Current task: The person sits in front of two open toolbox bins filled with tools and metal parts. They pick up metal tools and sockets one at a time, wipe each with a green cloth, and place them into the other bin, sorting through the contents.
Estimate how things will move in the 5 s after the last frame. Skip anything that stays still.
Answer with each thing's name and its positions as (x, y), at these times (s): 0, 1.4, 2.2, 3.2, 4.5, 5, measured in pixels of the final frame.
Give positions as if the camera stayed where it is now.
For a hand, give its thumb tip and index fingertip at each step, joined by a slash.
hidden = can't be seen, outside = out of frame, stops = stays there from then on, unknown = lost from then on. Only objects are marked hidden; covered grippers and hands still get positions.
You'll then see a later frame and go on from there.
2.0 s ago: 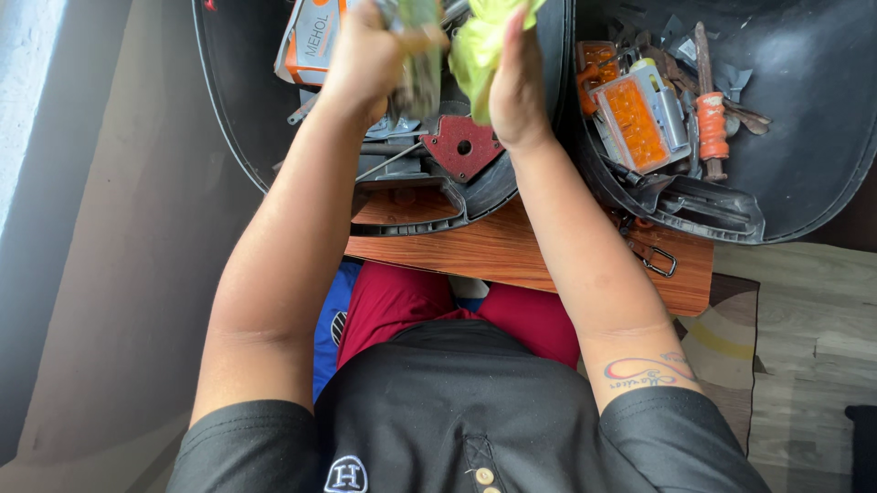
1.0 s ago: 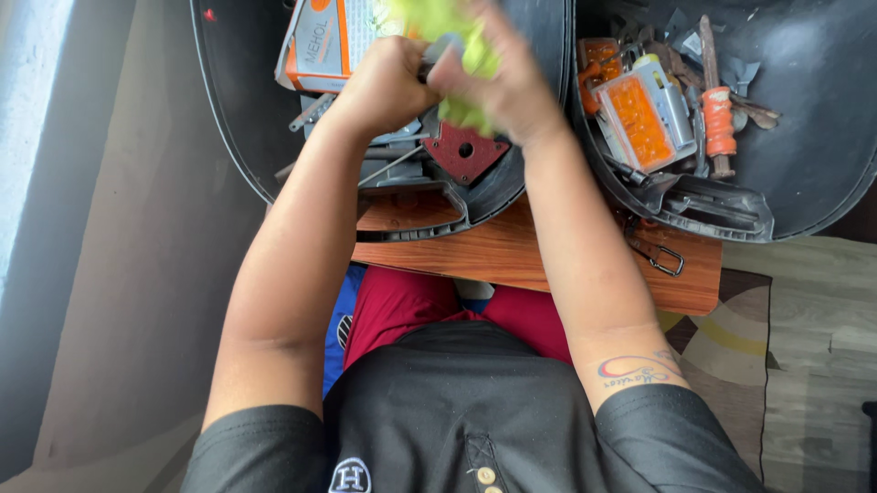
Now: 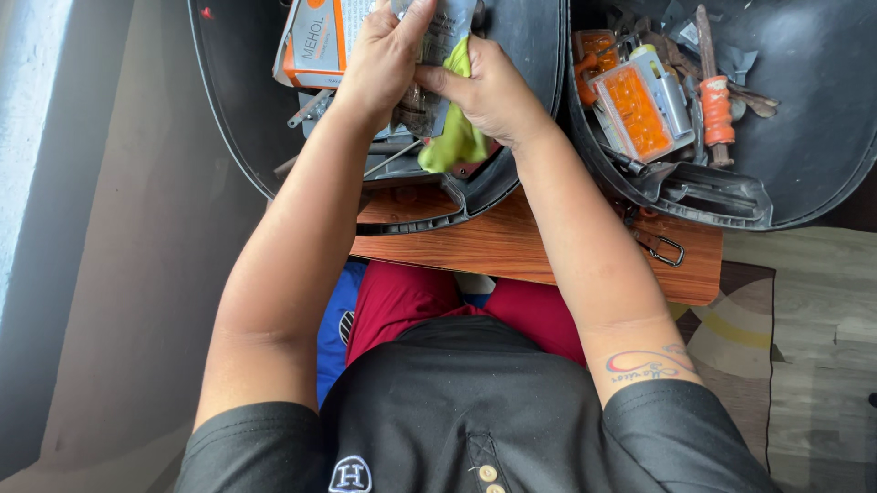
green cloth: (455, 126) (472, 88) (420, 67) (414, 66) (424, 69) (431, 69)
plastic packet with metal socket: (438, 55) hidden (690, 102) stops
plastic packet with metal socket: (386, 136) (386, 136) (386, 136) (386, 136) (371, 130) (371, 73)
left hand: outside/(445, 3) outside (335, 102)/(335, 90) (340, 117)/(343, 107) (347, 128)/(333, 116) (325, 69)/(320, 68)

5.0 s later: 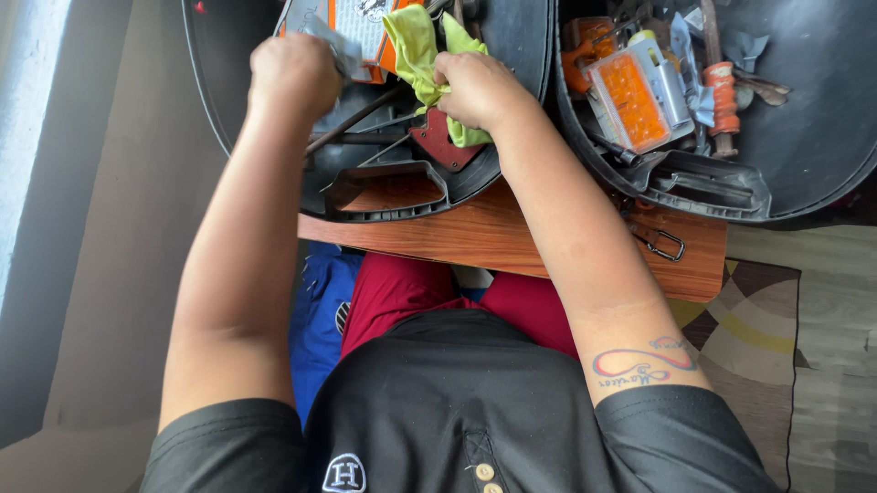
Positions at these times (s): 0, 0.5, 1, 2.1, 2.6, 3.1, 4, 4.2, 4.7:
green cloth: (428, 58) (476, 15) (445, 60) (476, 69) (459, 83) (478, 69) (390, 69) (397, 80) (423, 99)
plastic packet with metal socket: (336, 52) (378, 41) (373, 115) (431, 32) (405, 53) (407, 26) outside outside outside
left hand: (322, 61)/(318, 60) (408, 16)/outside (454, 87)/(463, 32) (482, 77)/(480, 2) (466, 82)/(464, 42) (444, 2)/outside outside outside outside
right hand: (443, 100)/(441, 81) outside outside/(443, 1) outside outside outside (387, 95)/(373, 36) (412, 36)/outside (399, 51)/(412, 31)

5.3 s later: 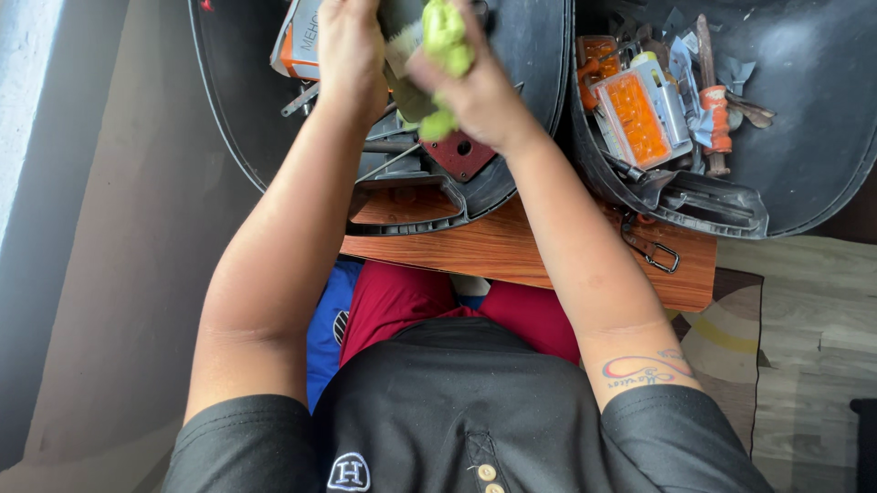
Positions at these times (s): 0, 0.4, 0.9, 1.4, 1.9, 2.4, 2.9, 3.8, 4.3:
green cloth: (444, 55) (468, 60) (459, 57) (462, 103) (466, 86) (503, 99) (527, 73) (491, 81) (494, 89)
plastic packet with metal socket: (408, 66) (449, 28) (396, 49) (407, 101) (417, 151) (460, 90) (446, 81) (439, 101) (436, 96)
left hand: outside (426, 12)/outside outside (456, 15)/(483, 44) (475, 102)/(479, 79) (501, 120)/(506, 73) (473, 79)/(484, 35) (468, 94)/(483, 49) (464, 83)/(481, 35)
right hand: (417, 71)/(435, 0) (446, 59)/(465, 21) (467, 44)/outside (469, 21)/(468, 7) (448, 36)/(454, 17) outside outside (520, 9)/outside (482, 43)/(487, 14)

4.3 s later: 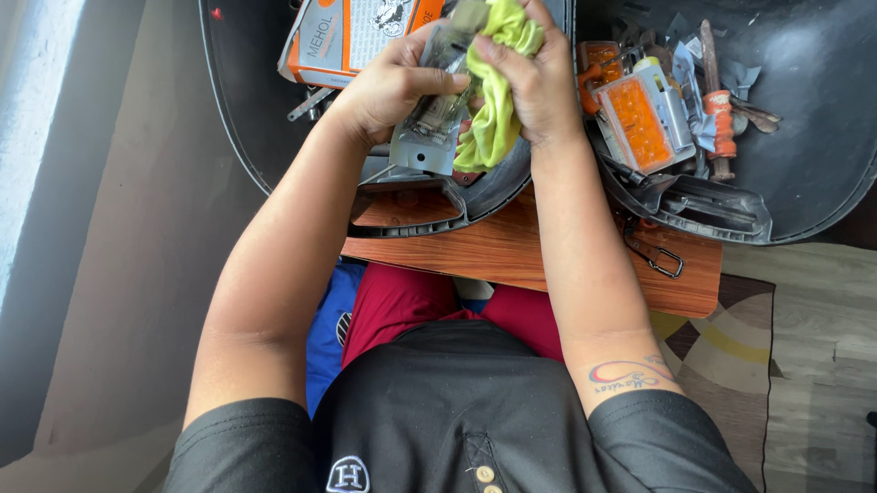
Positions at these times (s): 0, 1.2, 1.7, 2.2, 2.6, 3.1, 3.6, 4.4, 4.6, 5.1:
green cloth: (496, 89) (449, 169) (433, 92) (464, 68) (399, 39) (476, 75) (464, 121) (455, 82) (444, 96) (504, 62)
plastic packet with metal socket: (438, 96) (454, 77) (405, 60) (417, 65) (403, 49) (385, 28) (464, 31) (431, 26) (424, 25) (423, 41)
left hand: (466, 82)/(484, 35) (427, 2)/outside outside outside/(468, 7) outside outside outside (418, 4)/(433, 4) outside/(426, 7) (410, 12)/(412, 5)
right hand: (484, 43)/(489, 13) (438, 78)/(444, 49) (441, 95)/(424, 25) (511, 18)/outside (403, 86)/(389, 30) (510, 48)/(483, 27) (480, 33)/(471, 22) (466, 33)/outside (431, 91)/outside (562, 19)/outside

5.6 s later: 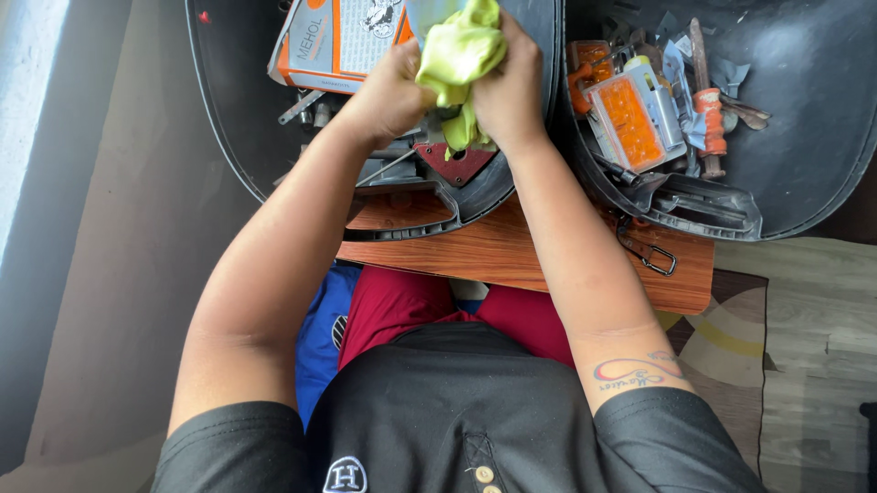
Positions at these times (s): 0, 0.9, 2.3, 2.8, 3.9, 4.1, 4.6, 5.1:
green cloth: (460, 62) (474, 73) (477, 74) (510, 48) (485, 94) (485, 99) (474, 92) (479, 88)
plastic packet with metal socket: (428, 41) (438, 66) (427, 90) (442, 79) (435, 70) (434, 69) (422, 67) (426, 76)
left hand: (465, 90)/(473, 60) (455, 96)/(457, 66) (455, 61)/(433, 54) (464, 58)/(447, 50) (454, 62)/(414, 65) (445, 54)/(413, 51) (439, 58)/(417, 44) (444, 66)/(444, 43)
right hand: (459, 48)/(462, 20) (475, 35)/(480, 4) (457, 46)/(471, 34) (523, 12)/(526, 0) (484, 53)/(492, 53) (486, 57)/(488, 54) (462, 54)/(464, 36) (464, 57)/(476, 50)

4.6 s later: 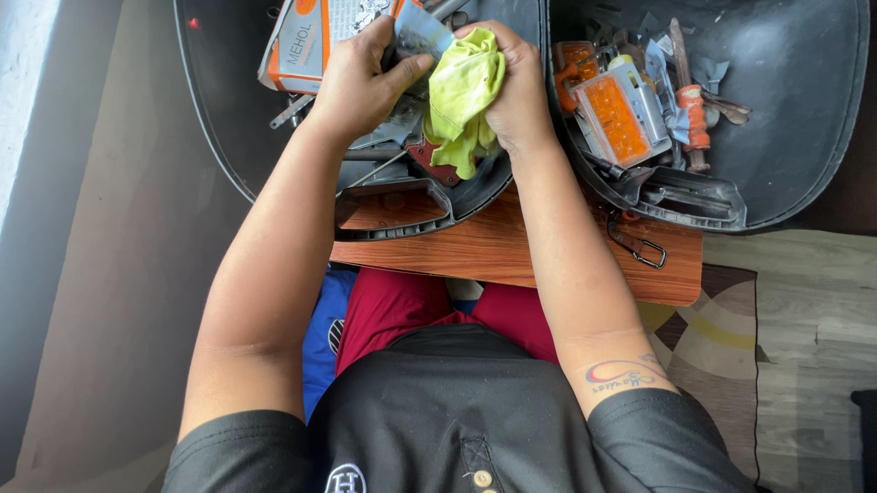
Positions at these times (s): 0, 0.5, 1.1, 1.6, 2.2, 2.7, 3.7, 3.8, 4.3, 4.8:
green cloth: (463, 96) (468, 91) (468, 80) (509, 57) (467, 87) (468, 78) (484, 75) (489, 66) (461, 102) (450, 108)
plastic packet with metal socket: (411, 71) (414, 80) (431, 119) (420, 76) (436, 66) (455, 18) (445, 49) (444, 52) (377, 56) (412, 157)
left hand: (428, 62)/(405, 49) (432, 70)/(432, 48) (454, 79)/(470, 38) (425, 33)/(435, 12) (404, 16)/(438, 21) (429, 33)/outside (440, 59)/(421, 53) (424, 40)/(391, 24) (381, 27)/outside (457, 102)/(470, 58)
right hand: (450, 58)/(452, 40) (453, 61)/(464, 54) (459, 49)/(461, 32) (508, 21)/outside (449, 62)/(460, 11) (456, 60)/(477, 57) (527, 19)/(519, 19) (535, 16)/(523, 16) (483, 44)/(467, 38) (432, 73)/outside

